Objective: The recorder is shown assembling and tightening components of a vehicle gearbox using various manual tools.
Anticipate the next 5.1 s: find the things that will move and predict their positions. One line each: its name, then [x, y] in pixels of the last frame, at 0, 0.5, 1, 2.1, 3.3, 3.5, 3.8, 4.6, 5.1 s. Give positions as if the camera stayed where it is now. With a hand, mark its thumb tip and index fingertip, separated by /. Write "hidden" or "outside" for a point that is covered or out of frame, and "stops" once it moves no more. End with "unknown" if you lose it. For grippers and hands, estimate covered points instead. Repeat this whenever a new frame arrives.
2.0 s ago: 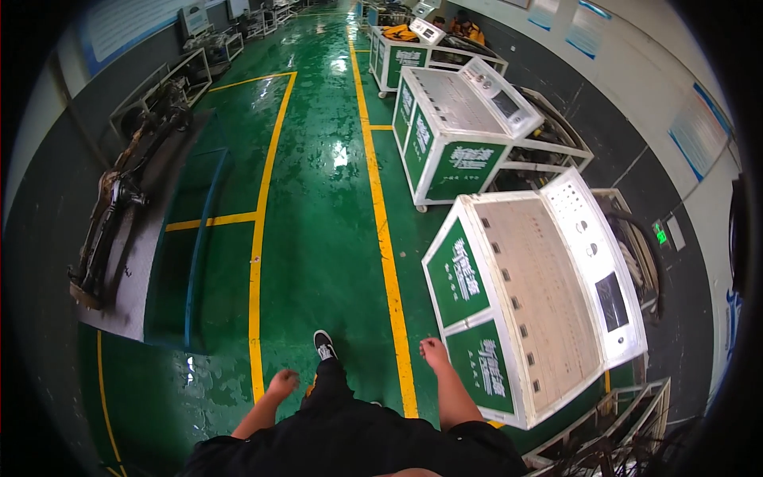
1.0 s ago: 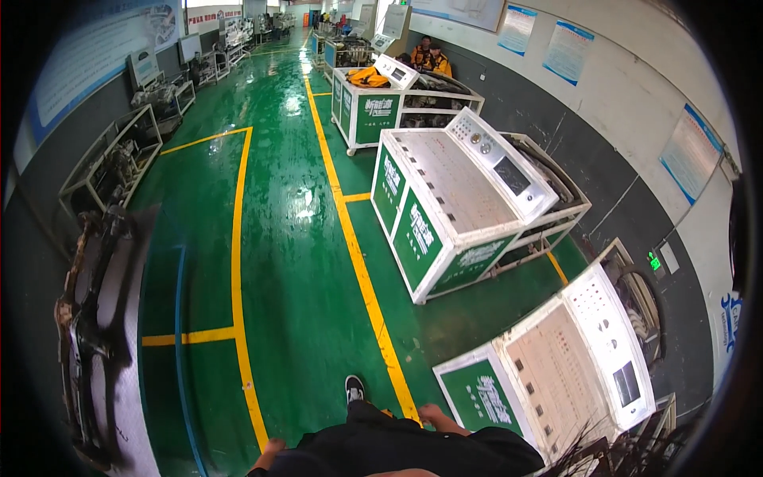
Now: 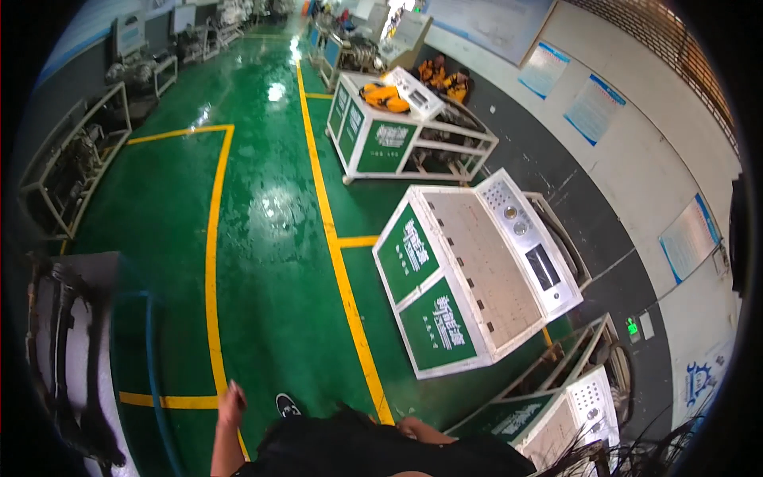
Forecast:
left hand: [234, 391]/[240, 401] [185, 248]/[202, 220] [226, 315]/[225, 316] [243, 206]/[242, 211] [287, 172]/[284, 176] [290, 173]/[287, 175] [275, 183]/[272, 186] [279, 180]/[278, 184] [282, 177]/[281, 180]
right hand: [393, 418]/[395, 422] [367, 367]/[369, 372] [363, 298]/[364, 303] [363, 224]/[364, 227] [362, 233]/[365, 239] [361, 232]/[365, 239] [358, 218]/[360, 224] [360, 221]/[361, 228] [357, 229]/[359, 234]

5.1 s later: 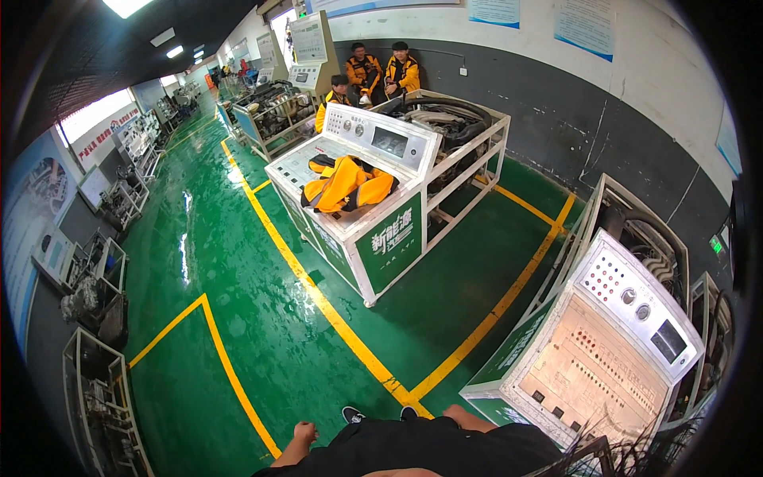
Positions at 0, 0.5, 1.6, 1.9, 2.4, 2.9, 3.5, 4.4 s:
left hand: [315, 422]/[316, 421] [316, 427]/[317, 425] [305, 410]/[306, 406] [297, 413]/[298, 412] [301, 432]/[299, 436] [380, 450]/[381, 448] outside unknown
right hand: [444, 418]/[449, 417] [444, 412]/[449, 412] [443, 431]/[445, 433] [441, 467]/[438, 471] outside outside outside unknown

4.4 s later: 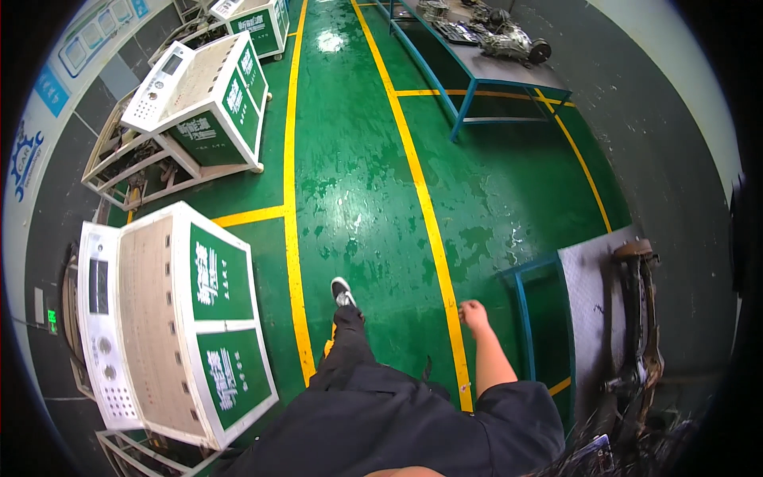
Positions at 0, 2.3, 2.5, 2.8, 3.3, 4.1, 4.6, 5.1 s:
left hand: [289, 417]/[288, 419] [308, 23]/[307, 25] [327, 9]/[326, 10] outside outside outside outside outside
right hand: [462, 305]/[459, 306] [410, 2]/[412, 4] outside outside outside outside outside outside

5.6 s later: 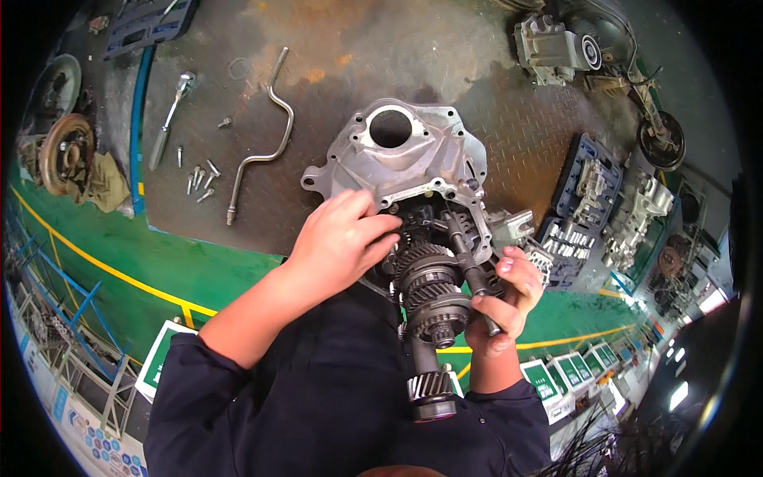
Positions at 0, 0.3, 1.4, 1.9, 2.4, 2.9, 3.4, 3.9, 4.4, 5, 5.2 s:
bent steel speed handle wrench: [283, 145] [283, 145] [283, 145] [283, 145] [283, 145] [283, 145] [283, 145] [283, 145] [285, 145] [516, 406] outside
left hand: [387, 240]/[391, 219] [411, 239]/[429, 206] [364, 224]/[369, 187] [379, 208]/[390, 176] [315, 234]/[319, 210] [334, 239]/[332, 229] [303, 212]/[305, 196] [241, 231]/[228, 220] [244, 190]/[241, 184] [246, 338]/[217, 337] [304, 392]/[275, 390]
right hand: [503, 344]/[479, 299] [510, 343]/[484, 294] [511, 349]/[482, 292] [510, 358]/[489, 284] [515, 345]/[502, 281] [523, 331]/[516, 269] [462, 317]/[488, 280] [459, 322]/[459, 320] [434, 349]/[432, 347] outside unknown

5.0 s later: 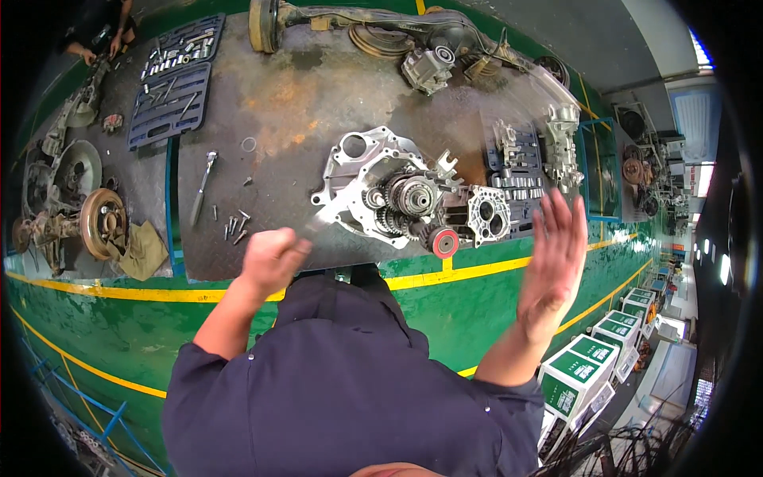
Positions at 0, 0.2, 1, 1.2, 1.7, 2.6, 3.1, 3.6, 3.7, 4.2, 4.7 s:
bent steel speed handle wrench: [447, 161] [469, 239] [436, 135] [451, 143] [439, 139] [423, 155] [417, 168] [340, 189] [314, 188] [532, 129] [527, 210]
left hand: [307, 245]/[286, 255] [353, 272]/[333, 275] [445, 139]/[441, 144] [452, 149]/[463, 147] [445, 149]/[449, 147] [428, 151]/[422, 155] [415, 154]/[417, 158] [373, 135]/[376, 150] [373, 134]/[373, 151] [466, 147]/[471, 93] [455, 238]/[463, 219]
right hand: [578, 287]/[576, 201] [652, 325]/[596, 289] [468, 140]/[429, 163] [488, 158]/[445, 177] [467, 151]/[437, 179] [423, 150]/[407, 148] [419, 173]/[427, 130] [377, 167]/[394, 134] [355, 165]/[373, 149] [617, 70]/[613, 68] [516, 212]/[523, 211]

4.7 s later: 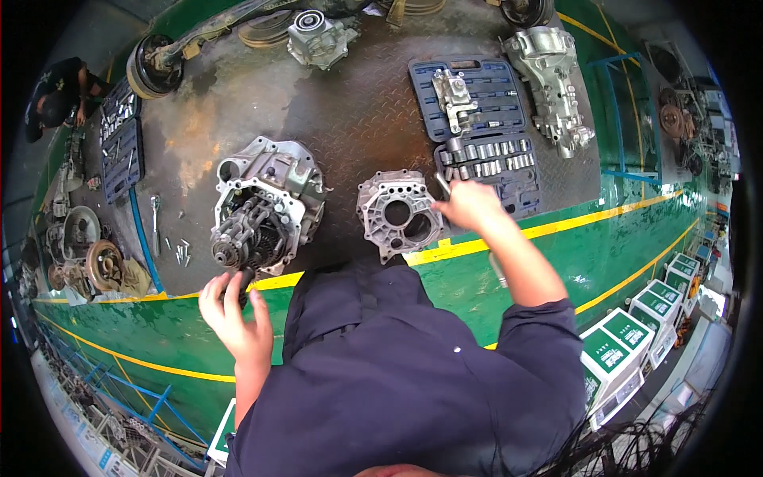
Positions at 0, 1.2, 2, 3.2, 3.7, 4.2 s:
bent steel speed handle wrench: [459, 200] hidden hidden [211, 202] stops
aluminium gearbox end cover with round bores: [398, 213] [391, 286] [184, 324] [160, 289] [161, 286] [155, 286]
left hand: [252, 295]/[243, 280] [379, 299]/[379, 291] [181, 329]/[193, 332] [155, 294]/[166, 302] [154, 298]/[163, 306] [157, 297]/[148, 293]
right hand: [437, 207]/[459, 200] [430, 282]/[450, 273] [205, 315]/[210, 306] [203, 233]/[203, 227] [202, 258]/[197, 251] [192, 260]/[191, 255]

